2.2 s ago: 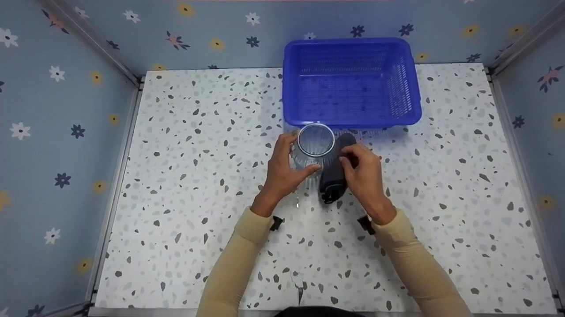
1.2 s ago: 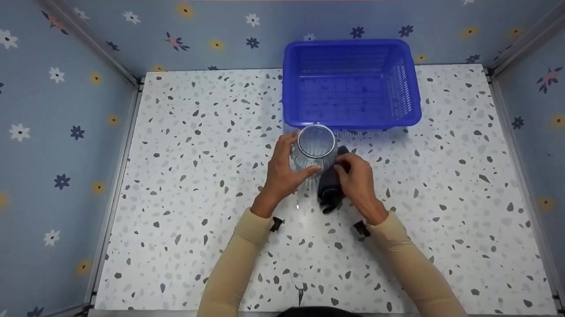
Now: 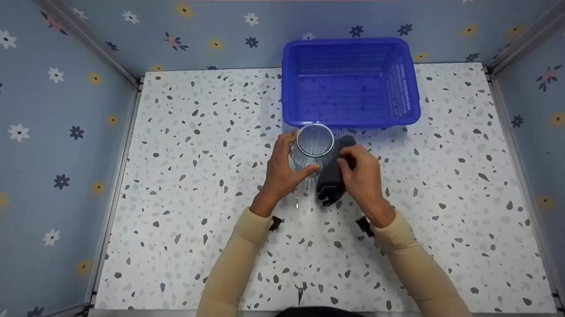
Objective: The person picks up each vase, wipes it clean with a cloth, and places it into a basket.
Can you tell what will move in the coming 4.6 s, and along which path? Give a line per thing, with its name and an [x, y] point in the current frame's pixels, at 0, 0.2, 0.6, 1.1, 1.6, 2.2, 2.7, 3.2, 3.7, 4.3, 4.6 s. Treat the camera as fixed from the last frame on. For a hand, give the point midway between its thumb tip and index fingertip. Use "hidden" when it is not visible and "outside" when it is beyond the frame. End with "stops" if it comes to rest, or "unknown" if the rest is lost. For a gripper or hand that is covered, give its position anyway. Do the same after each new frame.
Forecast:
dark folded cloth: [333, 173] [333, 177] [328, 187] [329, 183] [334, 170] [335, 167] [337, 165] [337, 164] [334, 166] [334, 167] [332, 173]
right hand: [333, 152] [332, 156] [326, 163] [329, 159] [332, 146] [332, 144] [335, 146] [335, 146] [331, 147] [330, 148] [332, 156]

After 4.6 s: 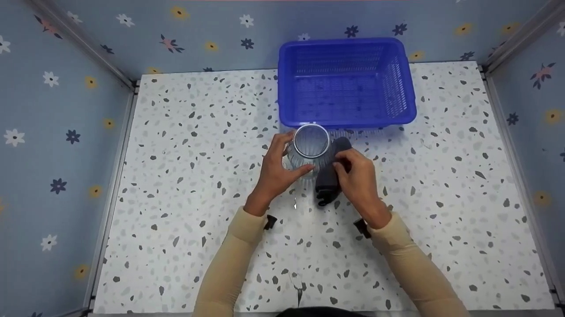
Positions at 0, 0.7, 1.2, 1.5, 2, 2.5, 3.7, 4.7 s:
dark folded cloth: [329, 173] [325, 186] [328, 179] [329, 173] [329, 169] [329, 174] stops
right hand: [329, 156] [320, 167] [327, 158] [329, 153] [325, 147] [328, 154] stops

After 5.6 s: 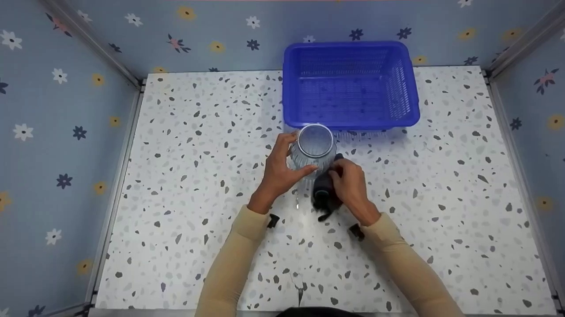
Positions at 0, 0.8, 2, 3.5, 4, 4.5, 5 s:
dark folded cloth: [326, 188] [331, 169] [325, 188] [326, 185] [326, 187] [331, 173] [332, 169]
right hand: [325, 165] [330, 145] [325, 166] [327, 164] [325, 166] [331, 151] [329, 147]

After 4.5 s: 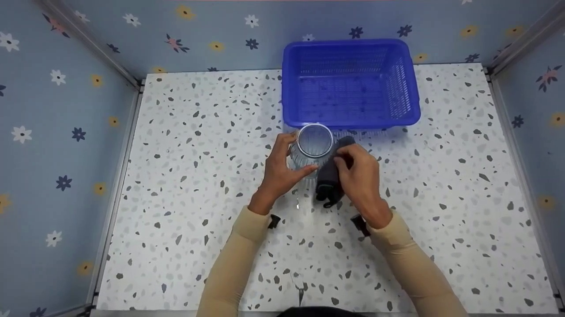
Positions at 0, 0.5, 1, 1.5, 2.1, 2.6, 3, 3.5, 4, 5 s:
clear ribbed glass vase: [312, 151] [311, 151] [310, 151] [310, 151] [311, 151] [311, 152] [311, 151] [312, 151] [312, 151] [300, 120]
dark folded cloth: [331, 173] [331, 170] [335, 166] [339, 163] [365, 195] [356, 203] stops
left hand: [303, 147] [302, 148] [300, 147] [300, 148] [300, 148] [301, 145] [306, 147] [306, 147] [306, 148] [295, 117]
right hand: [331, 151] [329, 147] [333, 146] [335, 137] [355, 167] [361, 182] [362, 179] [380, 128] [381, 121] [381, 117]

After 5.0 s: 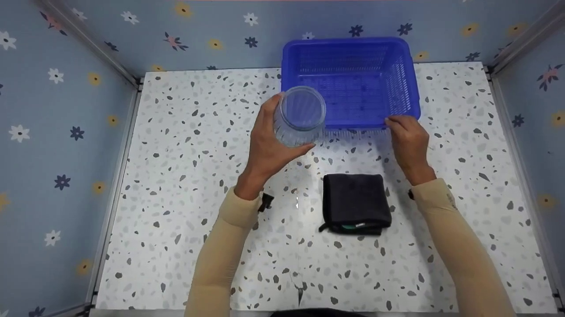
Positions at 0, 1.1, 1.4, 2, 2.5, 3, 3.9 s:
clear ribbed glass vase: [299, 119] [332, 85] [334, 90] [332, 96] [331, 100] stops
left hand: [294, 116] [340, 83] [344, 87] [344, 88] [347, 93] [348, 98] [334, 94]

